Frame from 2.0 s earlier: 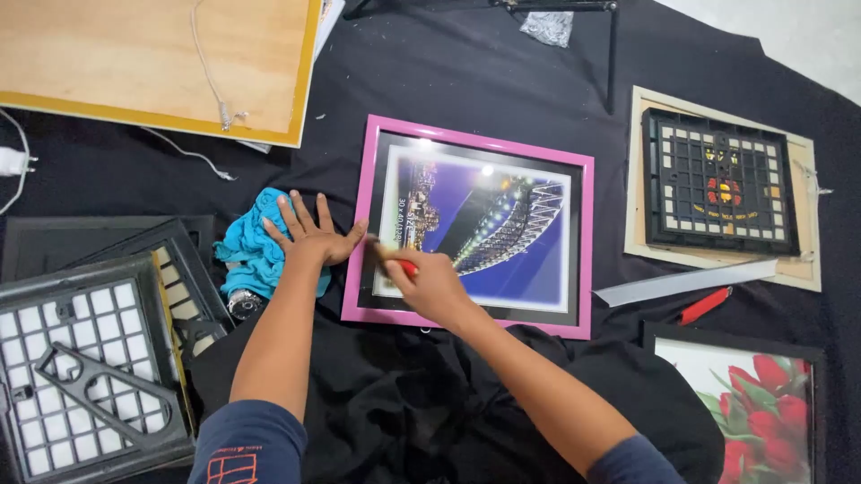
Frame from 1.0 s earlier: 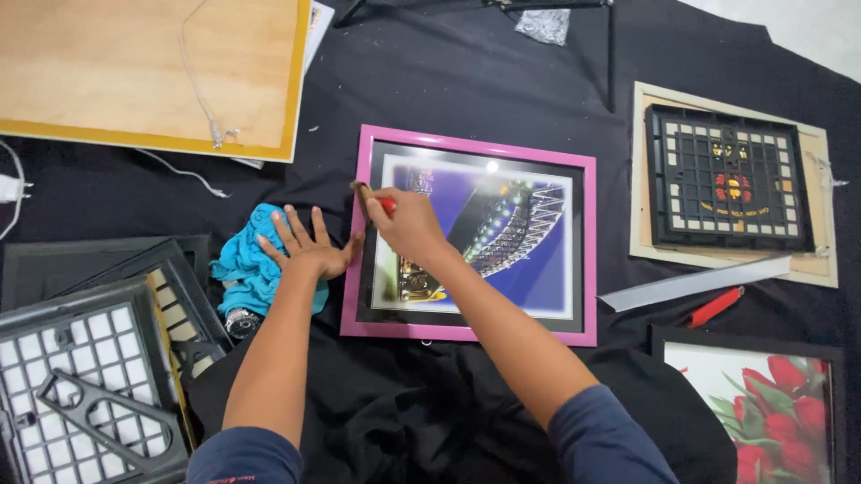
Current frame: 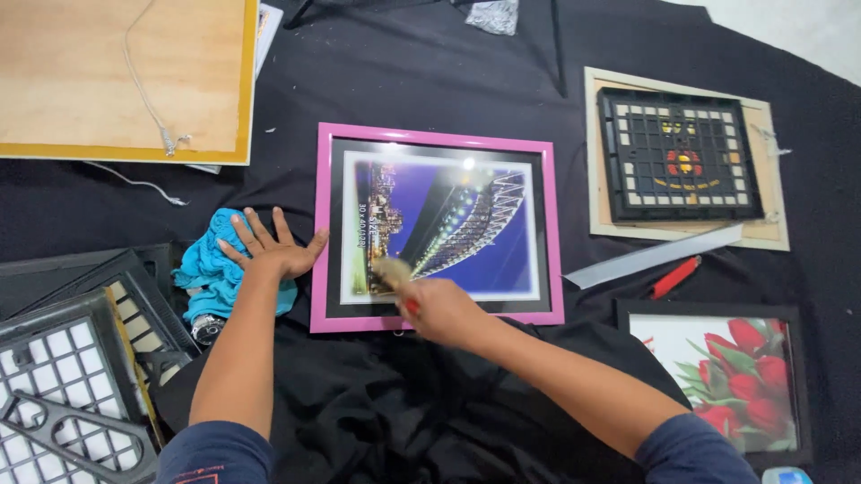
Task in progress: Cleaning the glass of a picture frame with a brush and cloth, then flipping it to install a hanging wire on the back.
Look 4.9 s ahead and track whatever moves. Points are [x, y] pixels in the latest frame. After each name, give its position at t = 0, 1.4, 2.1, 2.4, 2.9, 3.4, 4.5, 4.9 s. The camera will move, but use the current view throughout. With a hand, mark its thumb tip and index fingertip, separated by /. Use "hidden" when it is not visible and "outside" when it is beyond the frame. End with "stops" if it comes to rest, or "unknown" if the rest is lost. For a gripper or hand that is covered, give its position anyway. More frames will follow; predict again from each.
red-tipped paintbrush: [400, 286] [590, 253] stops
turquoise cloth: [226, 245] [226, 245] [226, 243] [228, 241] [340, 229] [420, 273] [433, 329] [440, 342]
left hand: [327, 235]/[275, 211] [328, 245]/[308, 234] [289, 261]/[263, 252] [266, 259]/[213, 248] [284, 260]/[294, 270] [440, 330]/[424, 344] [423, 333]/[424, 336] [429, 314]/[429, 328]
right hand: [403, 312]/[408, 307] [583, 284]/[583, 273] [541, 264]/[545, 251] [540, 265]/[543, 251] [503, 297]/[504, 258] [518, 278]/[478, 262] [464, 302]/[440, 313] [473, 362]/[463, 357]

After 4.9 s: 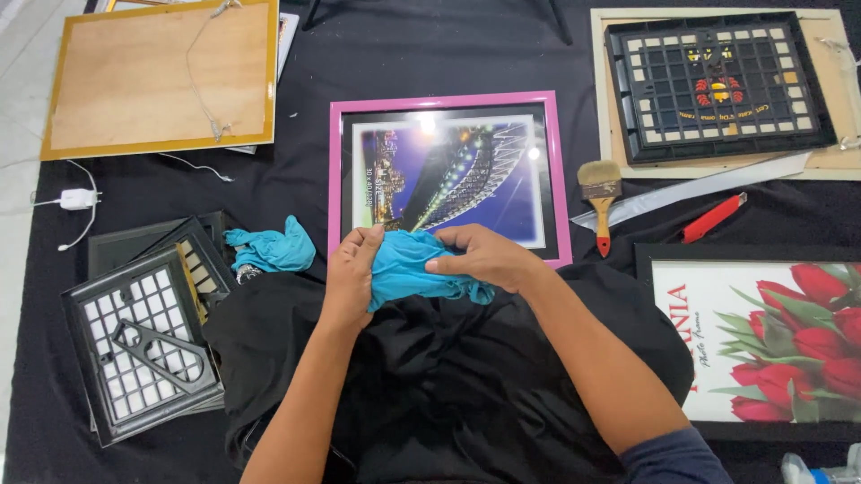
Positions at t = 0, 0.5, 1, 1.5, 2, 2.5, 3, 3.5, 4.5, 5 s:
turquoise cloth: [421, 268] [455, 258] [427, 263] [322, 253] [331, 139] [375, 105] [542, 96] [541, 217] [401, 240] [509, 213]
left hand: [385, 225]/[389, 240] [379, 261]/[365, 229] [342, 230]/[341, 231] [333, 220]/[336, 229] [341, 218]/[338, 224] [337, 212]/[332, 221] [338, 212]/[325, 228] [338, 217]/[326, 229] [337, 213]/[325, 209] [345, 200]/[331, 187]
right hand: [420, 261]/[418, 263] [465, 224]/[465, 228] [438, 272]/[441, 255] [342, 270]/[333, 253] [352, 153]/[349, 137] [399, 121]/[386, 99] [560, 111]/[557, 94] [560, 235]/[562, 229] [416, 253]/[413, 248] [525, 230]/[529, 206]

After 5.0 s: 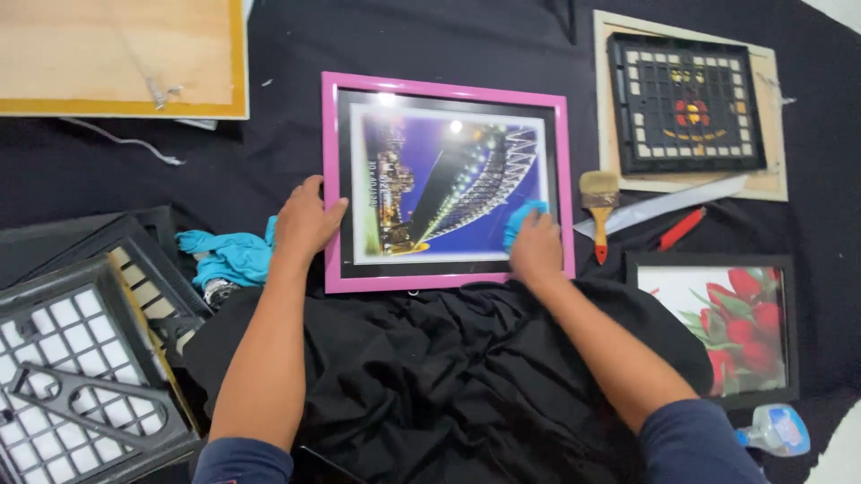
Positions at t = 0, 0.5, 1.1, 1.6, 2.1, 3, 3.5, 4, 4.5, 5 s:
turquoise cloth: [525, 222] [369, 213] [548, 196] [445, 200] [474, 194] [379, 163] [526, 142] [362, 141] [495, 117] [479, 94]
left hand: [343, 200]/[318, 180] [331, 195]/[319, 183] [347, 202]/[302, 171] [352, 204]/[309, 168] [352, 205]/[309, 167] [346, 190]/[312, 168] [349, 197]/[313, 168] [344, 204]/[310, 168] [355, 201]/[312, 169] [362, 194]/[318, 168]
right hand: [530, 237]/[534, 212] [356, 235]/[340, 209] [552, 204]/[552, 201] [403, 225]/[403, 197] [469, 217]/[468, 186] [382, 202]/[365, 173] [524, 163]/[539, 149] [332, 167]/[338, 135] [497, 132]/[503, 110] [458, 107]/[463, 105]

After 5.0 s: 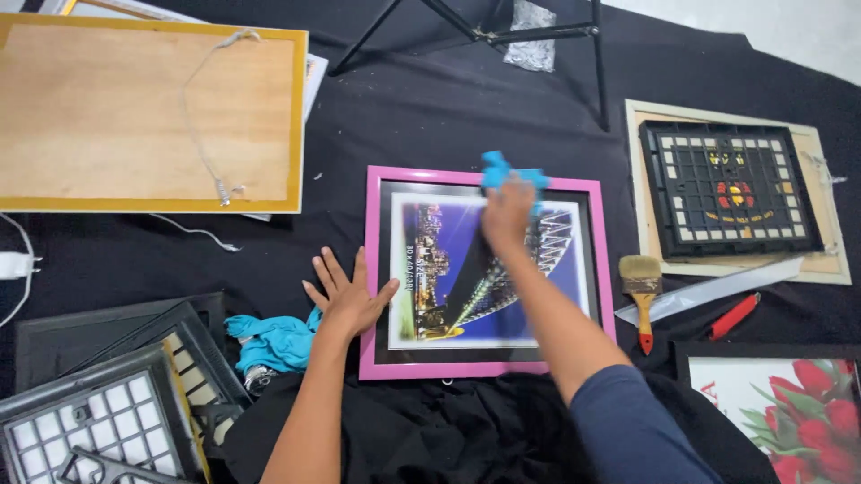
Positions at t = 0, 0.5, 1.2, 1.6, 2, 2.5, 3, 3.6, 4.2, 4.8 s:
pink picture frame: [488, 272] [484, 273] [491, 288] [490, 279] [489, 279] [484, 285] [491, 291] [487, 277] [486, 280] [508, 261]
turquoise cloth: [513, 176] [385, 222] [576, 332] [572, 244] [493, 216] [555, 318] [678, 332] stops
left hand: [400, 279]/[359, 251] [385, 259]/[364, 248] [381, 268]/[354, 252] [382, 257]/[363, 258] [378, 250]/[364, 256] [377, 261]/[359, 260] [382, 292]/[350, 286] [384, 280]/[367, 288] [362, 269]/[363, 299] [277, 293]/[330, 293]
right hand: [493, 191]/[497, 189] [384, 260]/[374, 234] [584, 359]/[575, 337] [575, 255]/[584, 237] [469, 225]/[473, 209] [583, 350]/[581, 339] [605, 297]/[620, 281] [582, 291]/[609, 283] [594, 274]/[612, 288] [716, 254]/[677, 227]

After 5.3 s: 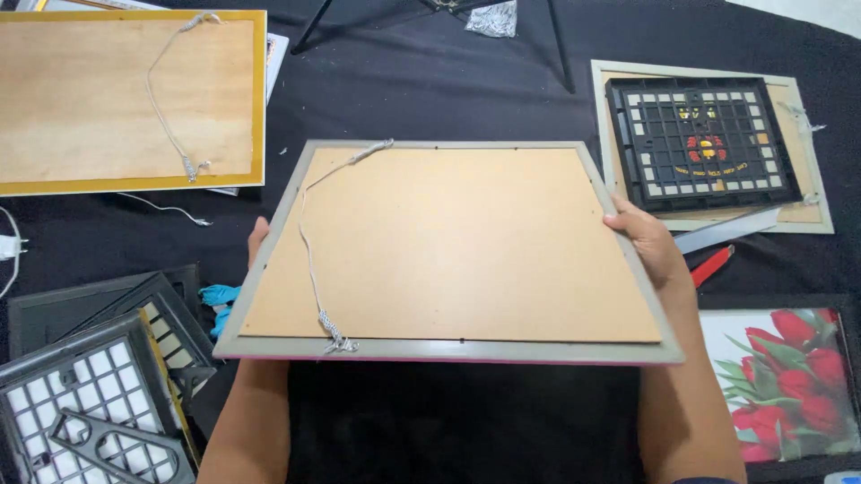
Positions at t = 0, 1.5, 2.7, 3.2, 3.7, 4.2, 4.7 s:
pink picture frame: [451, 242] [445, 225] [445, 219] [452, 225] [452, 233] stops
white hanging wire: [304, 239] [335, 213] [346, 216] [351, 234] [355, 230] [377, 227] [389, 231]
left hand: [265, 221]/[295, 224] [332, 228]/[315, 213] [350, 258]/[321, 242] [348, 293]/[328, 268] [402, 316]/[407, 313] [400, 317]/[395, 315] [407, 321]/[413, 303]
right hand: [604, 224]/[595, 188] [563, 245]/[574, 211] [560, 285]/[572, 279] [560, 289]/[576, 282] [450, 335]/[454, 315] [431, 343]/[429, 323] [412, 330]/[410, 322]

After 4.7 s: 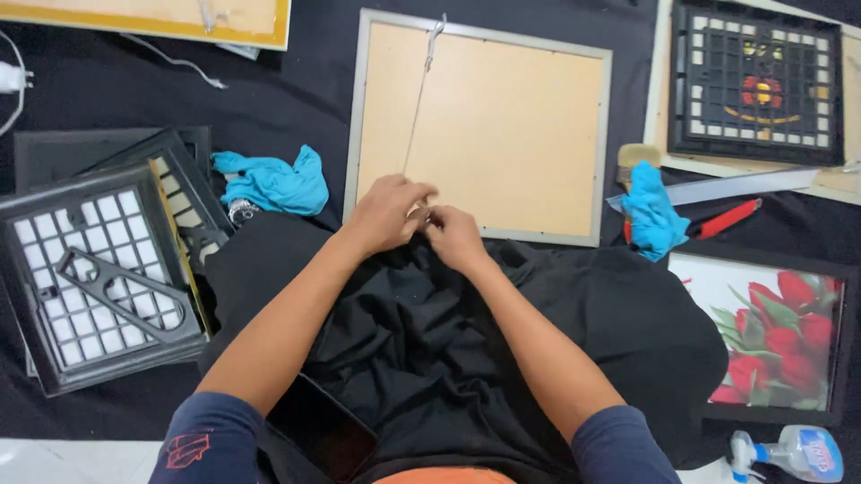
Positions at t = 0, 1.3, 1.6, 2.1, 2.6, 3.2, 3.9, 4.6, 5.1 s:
white hanging wire: [416, 118] [405, 130] [403, 134] stops
left hand: [423, 212]/[432, 195] [420, 215]/[415, 214] [412, 211]/[405, 213] [414, 204]/[405, 213] [410, 209]/[412, 206] [420, 224]/[418, 221] [423, 228]/[416, 225] [411, 222]/[400, 220] [417, 226]/[401, 219]
right hand: [425, 226]/[424, 219] [429, 200]/[423, 209] [430, 219]/[425, 214] [421, 224]/[423, 225] [427, 217]/[429, 217] [433, 218]/[432, 214] [431, 216]/[431, 212] [430, 217]/[427, 213] [420, 227]/[420, 224]

